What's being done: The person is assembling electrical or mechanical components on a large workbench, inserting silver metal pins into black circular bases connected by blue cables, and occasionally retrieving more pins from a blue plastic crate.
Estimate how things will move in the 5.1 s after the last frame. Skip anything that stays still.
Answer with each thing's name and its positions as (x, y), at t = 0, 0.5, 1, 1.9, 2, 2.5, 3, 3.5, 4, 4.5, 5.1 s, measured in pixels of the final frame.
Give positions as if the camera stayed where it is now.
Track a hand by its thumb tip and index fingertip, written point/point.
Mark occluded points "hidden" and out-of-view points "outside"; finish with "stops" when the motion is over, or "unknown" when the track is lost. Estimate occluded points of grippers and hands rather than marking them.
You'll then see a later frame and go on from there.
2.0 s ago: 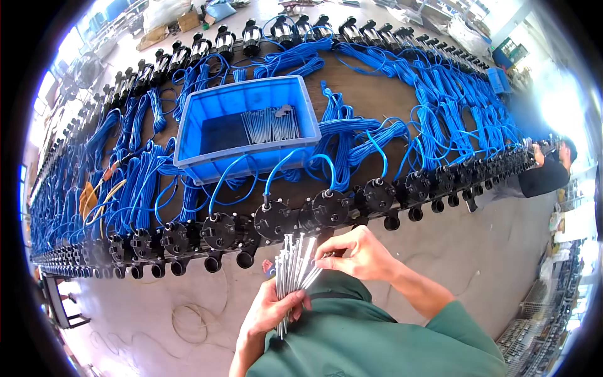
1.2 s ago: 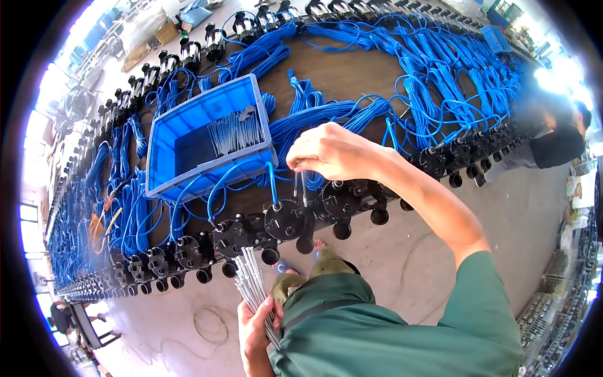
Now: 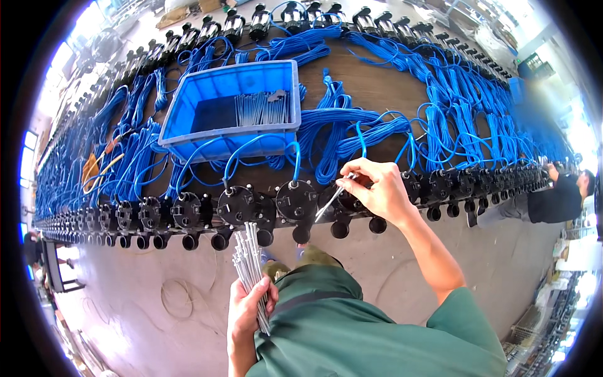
bundle of silver metal pins: (251, 273) (251, 276) (253, 275) (250, 269) (238, 259) (219, 248) (235, 249) (296, 241) (326, 248) (298, 239) (311, 238)
long silver metal pin: hidden hidden hidden (297, 234) (314, 219) (367, 195) (366, 228) hidden hidden hidden hidden
long silver metal pin: hidden hidden hidden hidden hidden hidden hidden hidden (353, 227) (399, 202) (389, 200)
left hand: (265, 278)/(269, 285) (265, 280)/(267, 283) (267, 280)/(270, 283) (266, 275)/(271, 271) (252, 272)/(259, 268) (230, 269)/(237, 262) (249, 261)/(253, 259) (312, 250)/(318, 241) (338, 259)/(345, 254) (310, 241)/(316, 242) (322, 243)/(329, 237)
right hand: (341, 183)/(348, 175) (333, 188)/(341, 183) (323, 223)/(320, 212) (290, 238)/(291, 239) (307, 220)/(309, 222) (361, 191)/(362, 192) (347, 225)/(346, 222) (345, 213)/(355, 196) (350, 233)/(350, 228) (399, 202)/(401, 201) (387, 200)/(391, 199)

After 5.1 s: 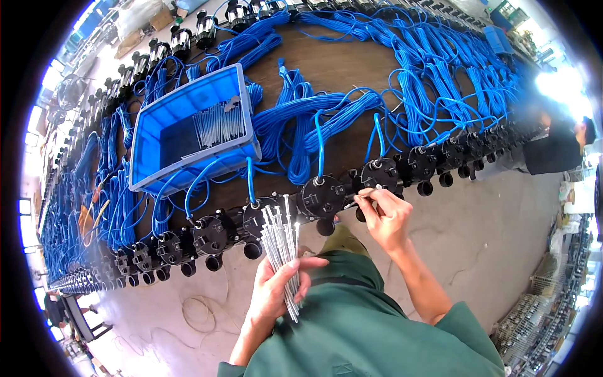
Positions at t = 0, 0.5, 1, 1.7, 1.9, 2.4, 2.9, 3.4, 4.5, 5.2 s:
bundle of silver metal pins: (283, 256) (286, 258) (286, 258) (276, 262) (279, 260) (273, 273) (269, 279) (294, 271) (304, 260) (334, 241)
long silver metal pin: hidden hidden (359, 219) (400, 170) hidden hidden hidden hidden hidden hidden
long silver metal pin: hidden hidden hidden hidden (304, 233) (309, 172) hidden hidden hidden hidden
long silver metal pin: hidden hidden hidden hidden hidden hidden hidden (313, 258) (400, 209) hidden
left hand: (294, 261)/(302, 250) (310, 264)/(312, 259) (302, 261)/(308, 261) (290, 267)/(295, 266) (295, 266)/(302, 263) (284, 274)/(290, 264) (277, 277)/(293, 278) (308, 278)/(320, 269) (318, 266)/(325, 264) (350, 248)/(357, 244)
right hand: (361, 197)/(364, 195) (328, 248)/(343, 225) (380, 198)/(377, 200) (330, 174)/(342, 163) (314, 231)/(328, 172) (314, 153)/(318, 152) (300, 186)/(300, 180) (309, 259)/(311, 252) (413, 200)/(413, 185) (396, 201)/(402, 174)

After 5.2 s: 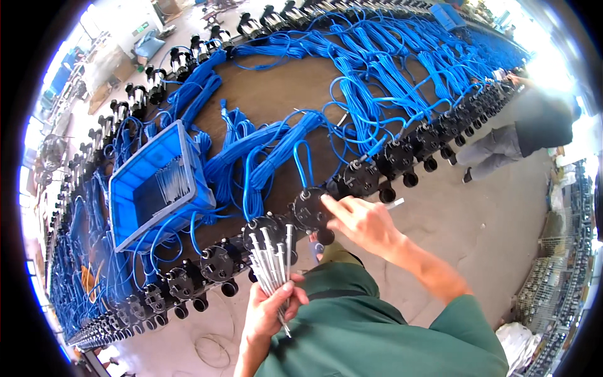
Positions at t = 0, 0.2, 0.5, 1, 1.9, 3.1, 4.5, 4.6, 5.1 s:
bundle of silver metal pins: (273, 278) (292, 268) (292, 266) (284, 271) (273, 278) (282, 268) (340, 242) (349, 239) (337, 232)
long silver metal pin: hidden (310, 242) (347, 187) (323, 169) hidden hidden hidden hidden hidden
long silver metal pin: hidden hidden hidden hidden hidden hidden (354, 231) (363, 227) (398, 167)
left hand: (289, 283)/(298, 277) (308, 276)/(318, 270) (307, 268)/(317, 265) (296, 271)/(302, 268) (281, 275)/(289, 271) (291, 264)/(299, 258) (353, 240)/(360, 236) (362, 238)/(367, 233) (348, 233)/(352, 233)
right hand: (333, 226)/(331, 199) (321, 249)/(322, 200) (357, 168)/(355, 171) (329, 162)/(329, 158) (298, 169)/(302, 169) (281, 214)/(282, 196) (361, 234)/(356, 192) (366, 223)/(363, 215) (410, 156)/(410, 157)

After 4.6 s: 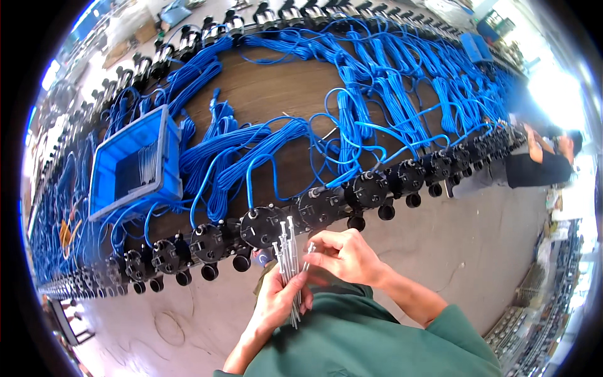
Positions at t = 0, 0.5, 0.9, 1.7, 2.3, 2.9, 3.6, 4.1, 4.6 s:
bundle of silver metal pins: (290, 270) (280, 259) (284, 261) (292, 263) (286, 256) (291, 264) (262, 272) (253, 262) (257, 234)
long silver metal pin: (307, 261) (363, 206) hidden hidden hidden hidden hidden hidden hidden
long silver metal pin: hidden hidden hidden (363, 176) (386, 195) hidden hidden hidden hidden
long silver metal pin: hidden hidden hidden hidden hidden (326, 247) (302, 183) (298, 193) hidden
left hand: (303, 272)/(311, 266) (290, 263)/(297, 262) (293, 262)/(302, 255) (303, 270)/(308, 262) (296, 264)/(301, 254) (304, 276)/(312, 268) (271, 275)/(279, 265) (262, 271)/(270, 264) (283, 246)/(288, 235)
right hand: (309, 259)/(311, 248) (380, 197)/(381, 198) (359, 222)/(365, 216) (373, 169)/(375, 171) (332, 187)/(336, 186) (318, 252)/(320, 231) (315, 172)/(320, 172) (310, 189)/(313, 188) (297, 200)/(298, 201)

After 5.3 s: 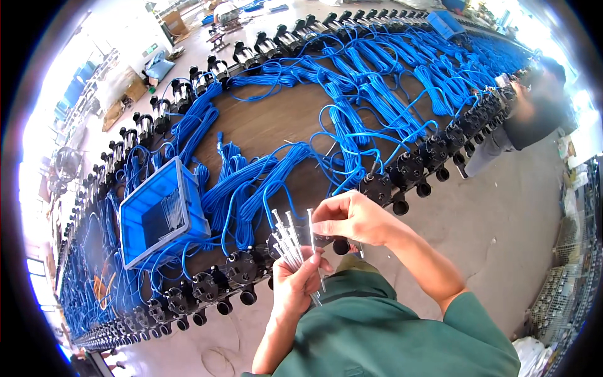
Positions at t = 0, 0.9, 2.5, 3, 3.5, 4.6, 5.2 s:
bundle of silver metal pins: (293, 253) (316, 259) (289, 267) (252, 279) (248, 279) (321, 260) (326, 247)
left hand: (315, 256)/(320, 248) (338, 265)/(340, 268) (310, 264)/(316, 272) (254, 269)/(268, 266) (252, 273)/(265, 269) (326, 253)/(339, 246) (332, 240)/(344, 234)
right hand: (314, 225)/(312, 228) (445, 227)/(444, 233) (321, 268)/(311, 254) (327, 203)/(332, 200) (324, 205)/(327, 201) unknown

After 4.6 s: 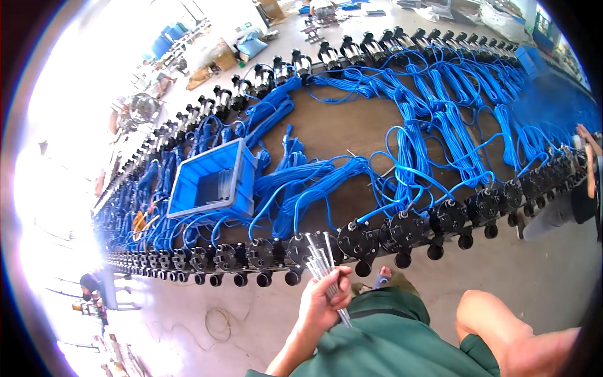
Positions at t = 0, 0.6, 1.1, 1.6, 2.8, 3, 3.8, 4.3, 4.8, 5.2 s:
bundle of silver metal pins: (325, 275) (334, 266) (333, 260) (368, 273) (396, 281) (407, 281) (387, 290) (370, 288) (353, 264) (371, 257)
left hand: (332, 271)/(347, 270) (342, 262)/(356, 261) (343, 262)/(359, 250) (378, 276)/(388, 280) (408, 283)/(405, 258) (422, 287)/(422, 266) (391, 284)/(395, 286) (378, 279)/(375, 279) (370, 254)/(367, 251) (378, 250)/(381, 243)

